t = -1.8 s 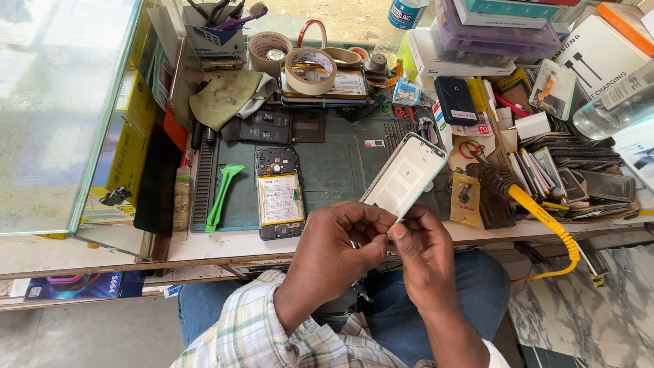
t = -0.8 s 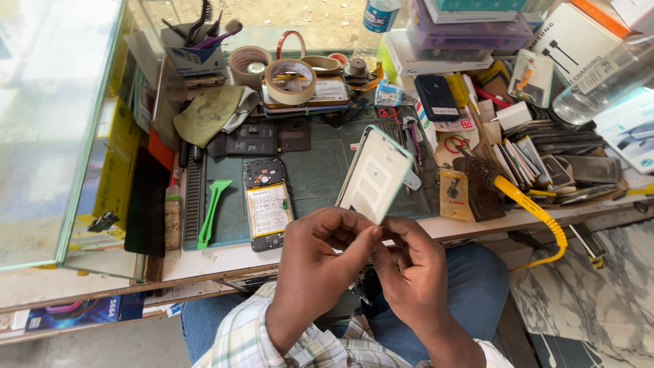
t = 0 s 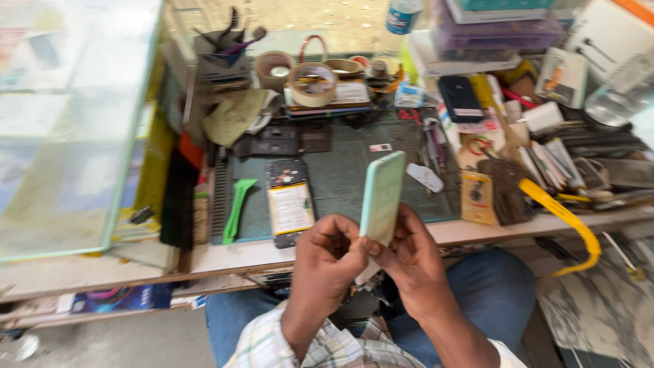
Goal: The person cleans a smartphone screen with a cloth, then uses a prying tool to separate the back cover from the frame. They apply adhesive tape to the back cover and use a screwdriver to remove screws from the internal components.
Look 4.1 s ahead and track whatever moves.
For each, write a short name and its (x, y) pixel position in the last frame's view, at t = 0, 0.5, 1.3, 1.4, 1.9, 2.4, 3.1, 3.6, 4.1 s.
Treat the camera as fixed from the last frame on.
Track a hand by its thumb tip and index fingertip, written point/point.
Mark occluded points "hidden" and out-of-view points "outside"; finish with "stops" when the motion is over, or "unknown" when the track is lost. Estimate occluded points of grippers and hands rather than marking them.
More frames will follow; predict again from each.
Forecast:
mint green phone back cover: (379, 210) (376, 216) (390, 225) (395, 231) (392, 256) (403, 259) (360, 241) (382, 195) (361, 191)
left hand: (366, 242)/(360, 245) (372, 247)/(361, 245) (372, 257)/(380, 243) (378, 262)/(386, 246) (372, 295)/(380, 279) (362, 285)/(315, 222) (338, 262)/(308, 212) (278, 272)/(274, 242) (286, 293)/(282, 270)
right hand: (368, 249)/(381, 206) (375, 249)/(382, 212) (386, 251)/(386, 209) (388, 253)/(390, 209) (428, 271)/(443, 200) (421, 304)/(481, 237) (392, 279)/(405, 222) (392, 222)/(422, 184) (291, 203)/(292, 168)

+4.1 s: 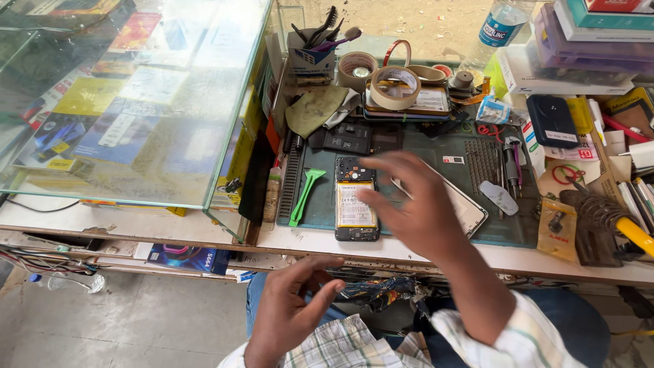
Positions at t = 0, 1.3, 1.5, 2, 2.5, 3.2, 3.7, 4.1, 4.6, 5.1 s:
small clear plastic parts packet: hidden (341, 174) (370, 223) (402, 244) (405, 247) (409, 248) (411, 253) (414, 256) (413, 256) (424, 263)
left hand: (340, 285)/(338, 262) (312, 246)/(307, 220) (336, 226)/(345, 198) (395, 231)/(404, 238) (395, 233)/(403, 242) (402, 236)/(409, 251) (403, 240)/(411, 258) (405, 243)/(412, 260) (401, 242)/(409, 257) (413, 251)/(419, 265)
right hand: (362, 198)/(367, 165) (345, 181)/(341, 184) (389, 225)/(381, 225) (423, 245)/(414, 244) (425, 248)/(416, 240) (422, 258)/(421, 246) (426, 263)/(421, 253) (429, 261)/(423, 256) (448, 255)/(438, 256) (453, 260)/(443, 262)

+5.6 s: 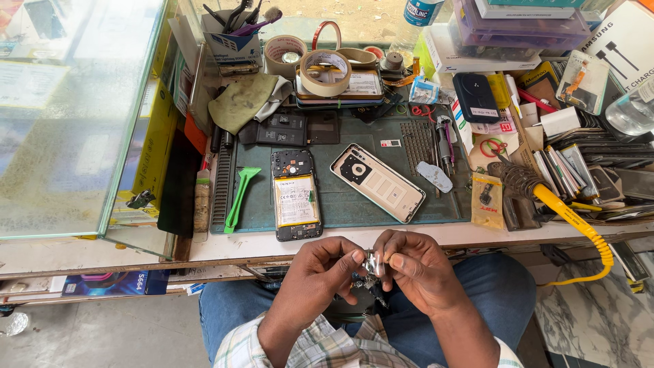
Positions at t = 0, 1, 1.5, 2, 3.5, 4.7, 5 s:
mint green phone back cover: (377, 183) (377, 183) (377, 183) (377, 183) (377, 183) (369, 262) (371, 246)
small clear plastic parts packet: (373, 263) (354, 208) (198, 144) hidden hidden hidden hidden
tiny phone side button: hidden hidden hidden (160, 136) hidden (440, 238) (405, 236)
left hand: (360, 252)/(367, 262) (315, 240)/(333, 234) (267, 308)/(280, 309) (279, 305)/(292, 309) (378, 217)/(370, 189) (329, 222)/(330, 223) (334, 225)/(339, 223)
right hand: (397, 259)/(389, 260) (374, 197)/(368, 197) (208, 124)/(207, 130) (174, 134)/(170, 138) (409, 194)/(414, 188) (447, 243)/(448, 237) (411, 241)/(419, 237)

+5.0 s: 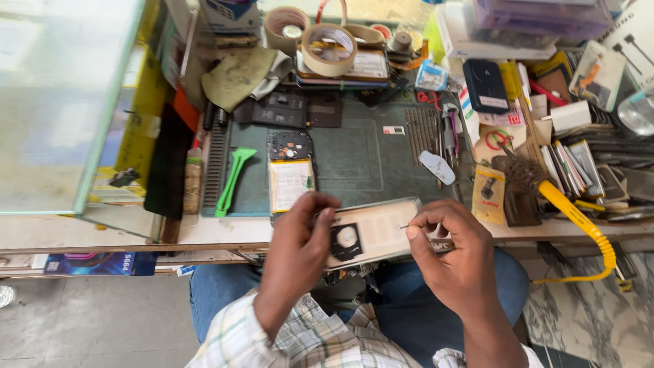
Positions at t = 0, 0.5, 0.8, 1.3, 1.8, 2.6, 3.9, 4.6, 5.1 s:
mint green phone back cover: (368, 234) (373, 224) (373, 225) (385, 227) (389, 244) (388, 246) (393, 263) (384, 298) (364, 331)
left hand: (330, 211)/(336, 208) (351, 204)/(360, 187) (354, 204)/(362, 185) (357, 211)/(367, 190) (374, 219)/(371, 216) (372, 217)/(366, 221) (379, 260)/(366, 248) (361, 274)/(362, 264) (339, 313)/(341, 318)
right hand: (410, 231)/(419, 227) (381, 203)/(388, 202) (380, 205)/(389, 204) (386, 204)/(398, 192) (387, 218)/(393, 212) (389, 226)/(392, 218) (394, 261)/(393, 246) (374, 282)/(376, 270) (435, 174)/(444, 158)

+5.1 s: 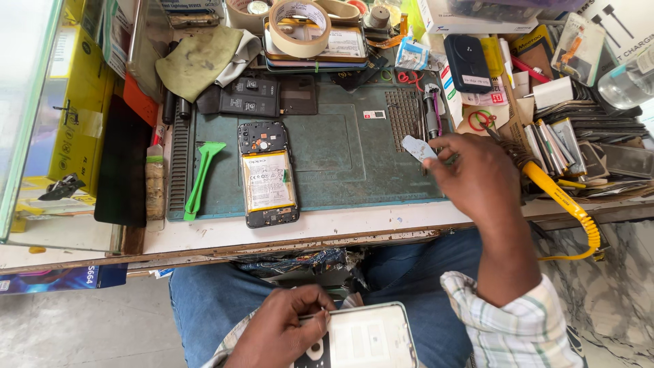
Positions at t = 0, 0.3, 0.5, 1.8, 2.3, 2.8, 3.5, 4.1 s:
flat grey-blue pry card: (419, 149) (423, 150) (421, 168) stops
right hand: (426, 164)/(434, 146) (426, 166)/(438, 152) (430, 185)/(437, 172) (418, 126)/(423, 126) (417, 128)/(423, 125) (418, 128)/(427, 121) (406, 105)/(410, 98) (407, 120)/(412, 112)

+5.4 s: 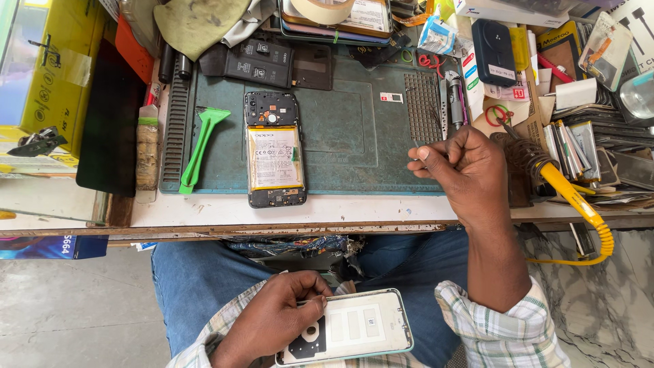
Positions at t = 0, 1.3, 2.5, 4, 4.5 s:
mint green phone back cover: (345, 326) (346, 326) (344, 325) outside outside
thin metal pick tool: (455, 164) (455, 164) (452, 158) (422, 356) (419, 358)
left hand: (325, 305)/(329, 307) (323, 303)/(331, 306) (323, 301)/(331, 303) (332, 348)/(337, 347) (334, 345)/(339, 344)
right hand: (424, 150)/(448, 160) (441, 126)/(444, 117) (447, 136)/(462, 136) (372, 363)/(367, 349) (369, 363)/(363, 348)

